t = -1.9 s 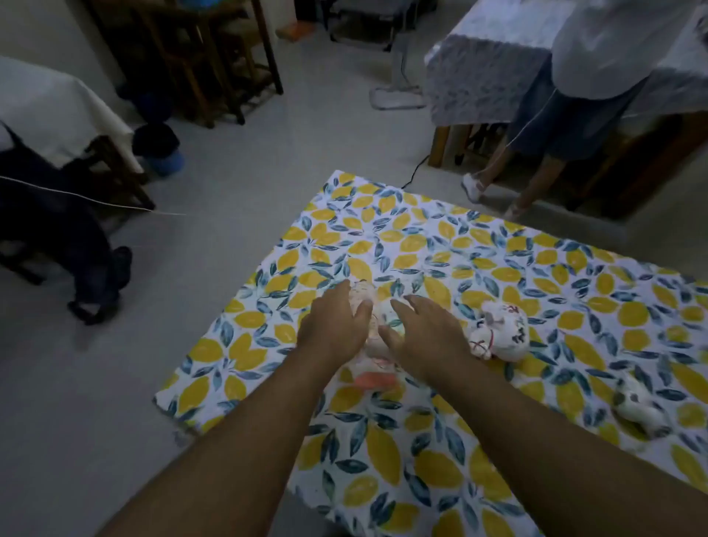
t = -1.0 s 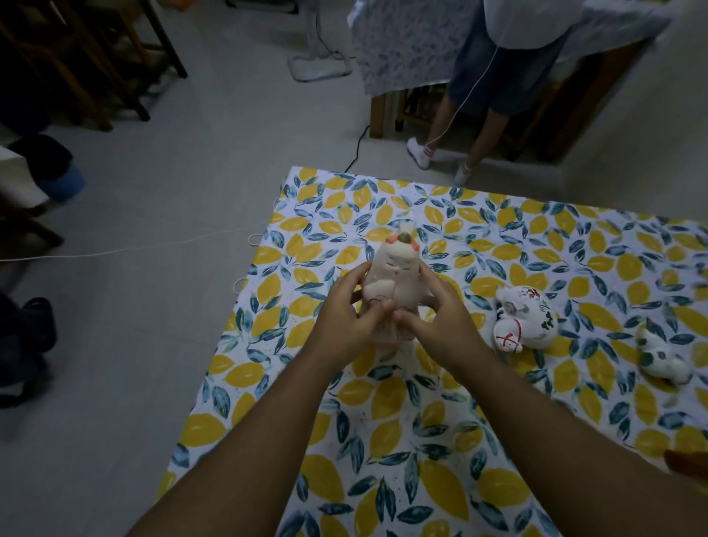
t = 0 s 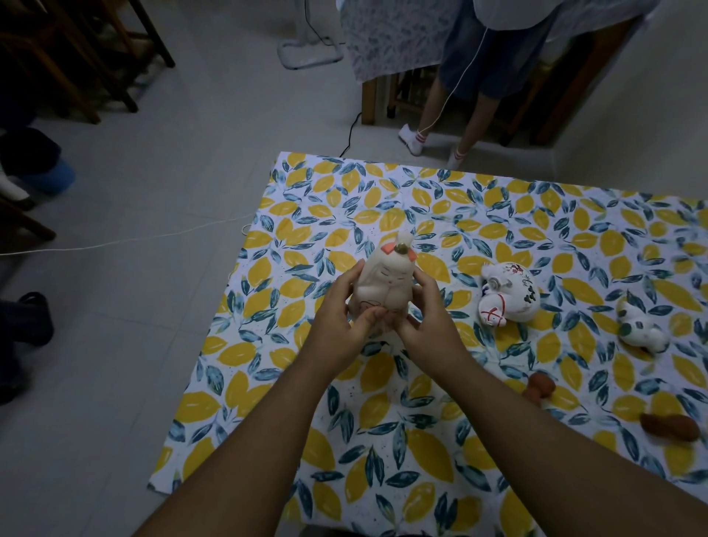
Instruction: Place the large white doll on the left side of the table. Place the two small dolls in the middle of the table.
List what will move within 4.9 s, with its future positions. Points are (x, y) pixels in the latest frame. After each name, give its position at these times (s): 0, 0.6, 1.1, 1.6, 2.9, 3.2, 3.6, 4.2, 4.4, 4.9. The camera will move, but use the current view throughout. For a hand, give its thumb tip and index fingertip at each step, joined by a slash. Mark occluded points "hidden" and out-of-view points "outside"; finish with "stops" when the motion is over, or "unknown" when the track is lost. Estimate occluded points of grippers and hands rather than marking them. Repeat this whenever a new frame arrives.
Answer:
white lucky cat figurine: (508, 295) (508, 295) (508, 295) (539, 279) (468, 311) stops
small white spotted figurine: (641, 329) (641, 329) (624, 323) (610, 317) (526, 326) stops
small brown figurine: (538, 387) (538, 387) (538, 387) (538, 387) (538, 387) (538, 387) (547, 387) (592, 370) (602, 344) (606, 338)
small brown figurine: (669, 426) (669, 426) (669, 426) (669, 426) (669, 426) (669, 426) (670, 421) (656, 387) (643, 356) (633, 346)
left hand: (380, 304)/(363, 262) (461, 348)/(424, 305) (525, 298)/(495, 279) (567, 291)/(527, 245) (515, 330)/(478, 280) (573, 379)/(539, 333) (558, 401)/(542, 374) (605, 379)/(596, 349) (615, 349)/(611, 327) (613, 344)/(624, 326)
right hand: (386, 310)/(405, 266) (489, 330)/(492, 291) (646, 318)/(636, 295) (605, 325)/(604, 298) (521, 337)/(529, 304) (582, 368)/(590, 339) (658, 418)/(665, 412) (646, 403)/(644, 373) (645, 369)/(635, 335) (626, 355)/(624, 332)

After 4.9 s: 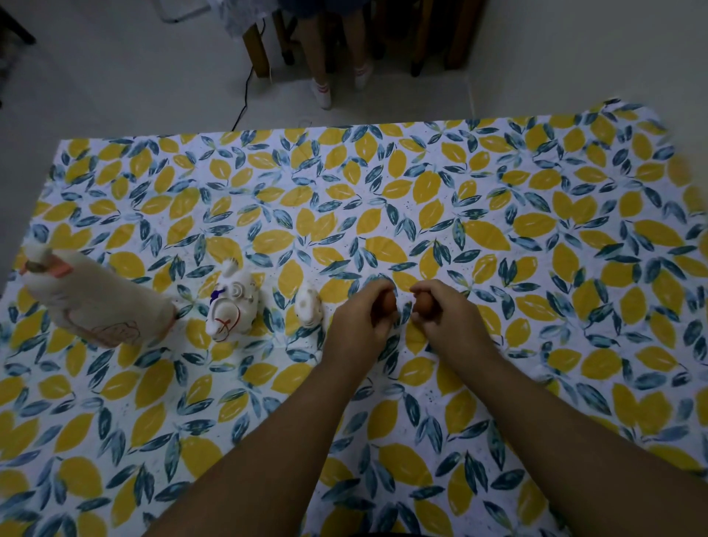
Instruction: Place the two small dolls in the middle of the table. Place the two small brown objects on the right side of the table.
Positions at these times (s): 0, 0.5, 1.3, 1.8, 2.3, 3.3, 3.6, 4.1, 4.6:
large white doll: (97, 302) (97, 302) (97, 302) (93, 291) (48, 264) (681, 153) (704, 149) (704, 155) (681, 158)
left hand: (391, 309)/(394, 289) (392, 313)/(387, 277) (83, 360)/(51, 324) (85, 320)/(56, 269) outside (697, 112)/outside outside outside (548, 172)/(536, 148)
right hand: (416, 315)/(412, 291) (412, 323)/(412, 283) (128, 353)/(150, 289) (55, 337)/(31, 296) outside/(10, 226) (691, 147)/outside (699, 143)/outside (695, 152)/outside (562, 211)/(604, 182)

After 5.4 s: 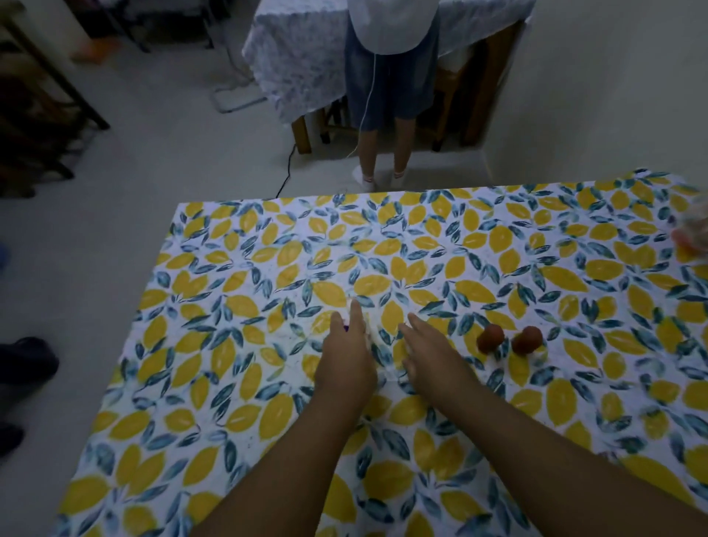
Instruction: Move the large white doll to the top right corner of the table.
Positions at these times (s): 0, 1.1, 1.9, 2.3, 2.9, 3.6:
white lucky cat figurine: (356, 329) (706, 293) outside outside stops
small brown figurine: (490, 339) hidden hidden hidden (504, 340) outside
small brown figurine: (527, 341) hidden hidden hidden (527, 343) outside
left hand: (363, 352)/(349, 296) outside outside (694, 302)/(686, 252) (503, 345)/(499, 323) (701, 375)/outside
right hand: (408, 358)/(402, 317) outside outside (703, 327)/outside (522, 354)/(511, 316) outside

